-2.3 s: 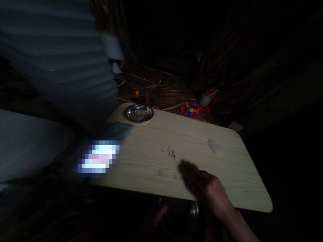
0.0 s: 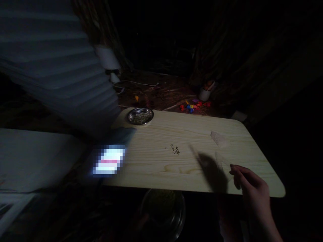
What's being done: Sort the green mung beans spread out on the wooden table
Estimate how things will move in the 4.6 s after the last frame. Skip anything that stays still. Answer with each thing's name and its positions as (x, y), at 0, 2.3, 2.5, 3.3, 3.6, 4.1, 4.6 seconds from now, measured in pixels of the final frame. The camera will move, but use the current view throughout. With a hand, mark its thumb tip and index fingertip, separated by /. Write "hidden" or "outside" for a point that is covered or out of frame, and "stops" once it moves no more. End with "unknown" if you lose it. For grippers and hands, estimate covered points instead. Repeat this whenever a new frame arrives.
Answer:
steel bowl of mung beans: hidden hidden hidden (144, 178) (146, 169) (147, 161) (149, 158)
clear plastic scraper: (224, 165) (178, 147) (173, 146) (183, 150) (182, 146) (186, 149) (184, 147)
small cluster of mung beans: (175, 149) (175, 149) (175, 149) (179, 151) (181, 151) (182, 152) (184, 153)
right hand: (233, 169)/(231, 169) (188, 145)/(183, 145) (182, 145)/(178, 145) (189, 149)/(185, 150) (192, 146)/(188, 146) (192, 151)/(186, 150) (195, 146)/(190, 146)

